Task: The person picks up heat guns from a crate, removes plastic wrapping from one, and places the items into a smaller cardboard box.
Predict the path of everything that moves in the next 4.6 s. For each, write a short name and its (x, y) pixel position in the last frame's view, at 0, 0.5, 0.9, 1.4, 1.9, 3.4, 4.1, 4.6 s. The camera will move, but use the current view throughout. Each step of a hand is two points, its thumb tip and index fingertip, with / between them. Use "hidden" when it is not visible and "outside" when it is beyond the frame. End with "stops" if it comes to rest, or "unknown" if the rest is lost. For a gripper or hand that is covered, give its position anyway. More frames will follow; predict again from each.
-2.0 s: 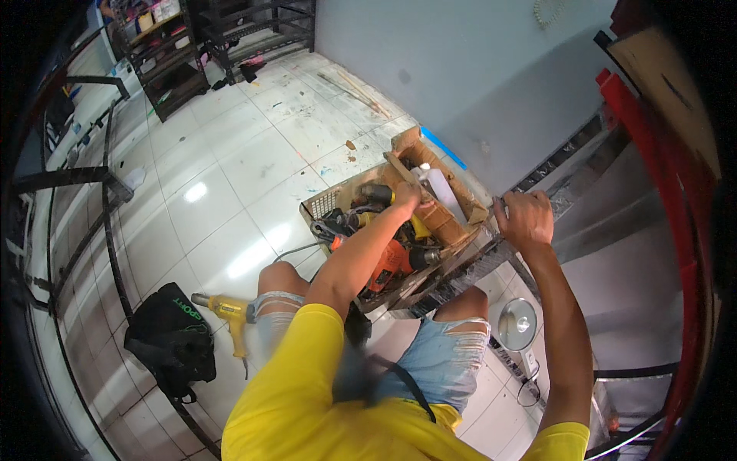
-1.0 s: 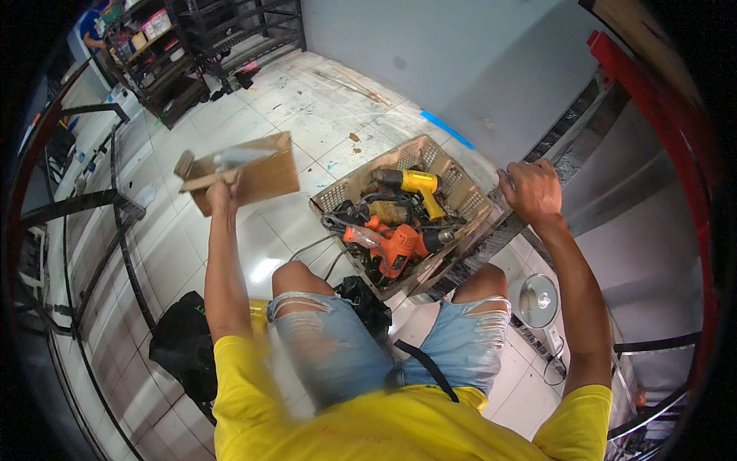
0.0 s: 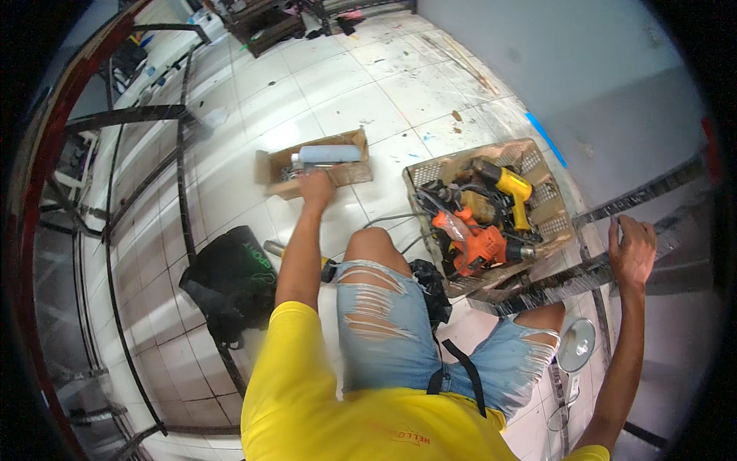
small cardboard box: (318, 166) (324, 197) (328, 202) stops
translucent white plastic bottle: (327, 154) (341, 194) (347, 196) (345, 195) (345, 195) (327, 189) (294, 165) (272, 172)
left hand: (325, 171)/(320, 172) (324, 215)/(326, 211) (326, 198)/(317, 182) (328, 205)/(325, 180) (343, 190)/(325, 177) (305, 212)/(305, 175) (276, 185)/(284, 181) (257, 189)/(276, 186)

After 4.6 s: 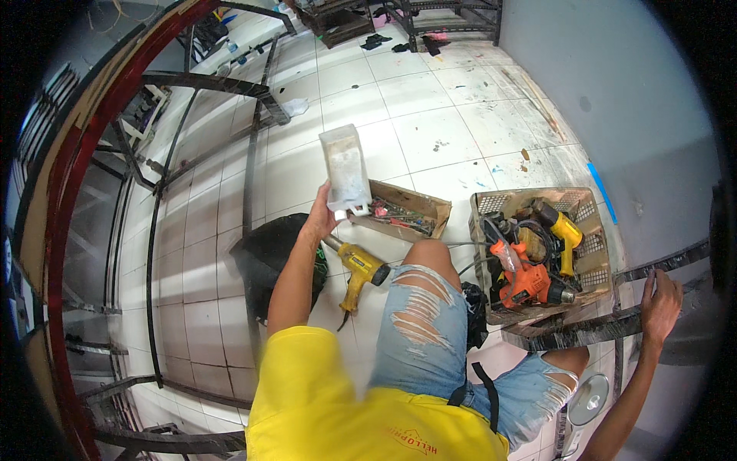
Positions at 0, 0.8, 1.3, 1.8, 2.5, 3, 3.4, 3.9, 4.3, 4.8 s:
small cardboard box: (394, 212) (394, 212) (394, 212) (394, 212) (389, 211) (391, 219) (378, 226) (372, 221) (363, 224) (373, 225)
translucent white plastic bottle: (346, 171) (327, 200) (297, 136) stops
left hand: (328, 183)/(346, 184) (305, 208)/(326, 209) (354, 177)/(353, 176) (413, 227)/(403, 217) (406, 231)/(398, 228) (400, 240)/(396, 242) (391, 248)/(389, 246) (384, 239)/(381, 240) (373, 239)/(370, 241) (385, 253)/(392, 244)
right hand: (655, 279)/(660, 271) (655, 277)/(659, 274) (654, 279)/(656, 285) (651, 275)/(653, 285) (652, 273)/(653, 282) (653, 271)/(654, 282) (653, 275)/(655, 281) (649, 279)/(653, 282) (645, 274)/(650, 276) (655, 274)/(659, 276)

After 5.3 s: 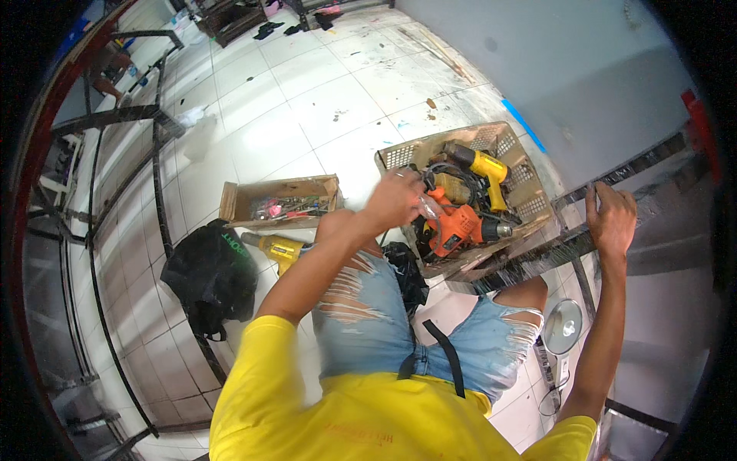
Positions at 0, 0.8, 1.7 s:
orange heat gun: (454, 226) (453, 117) (283, 179)
left hand: (418, 209)/(422, 191) (416, 149)/(397, 127) (281, 204)/(273, 214)

